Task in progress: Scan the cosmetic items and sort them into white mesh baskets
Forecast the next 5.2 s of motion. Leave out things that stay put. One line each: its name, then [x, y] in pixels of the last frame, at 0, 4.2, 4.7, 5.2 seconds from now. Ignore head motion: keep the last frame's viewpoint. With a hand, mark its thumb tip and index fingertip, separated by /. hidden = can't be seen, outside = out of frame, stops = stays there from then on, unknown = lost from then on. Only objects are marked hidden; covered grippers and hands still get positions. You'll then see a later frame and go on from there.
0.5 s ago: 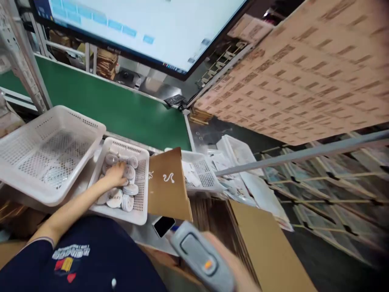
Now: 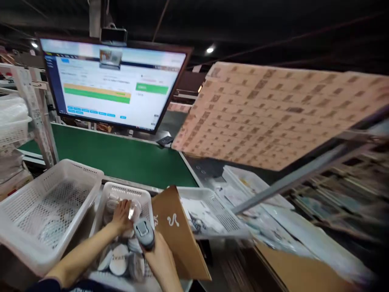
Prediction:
clear bubble wrap bag: hidden outside [30, 139] [115, 225]
left hand: [132, 223]/[132, 203] outside unknown
right hand: [142, 244]/[143, 235] [13, 73]/[12, 73] [43, 126]/[51, 121] [131, 217]/[127, 207]

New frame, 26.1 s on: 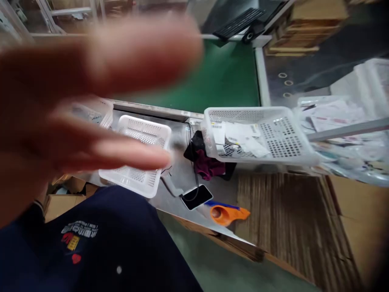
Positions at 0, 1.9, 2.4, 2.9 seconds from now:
large white mesh basket: [92, 114] [77, 129] [77, 142] [68, 134]

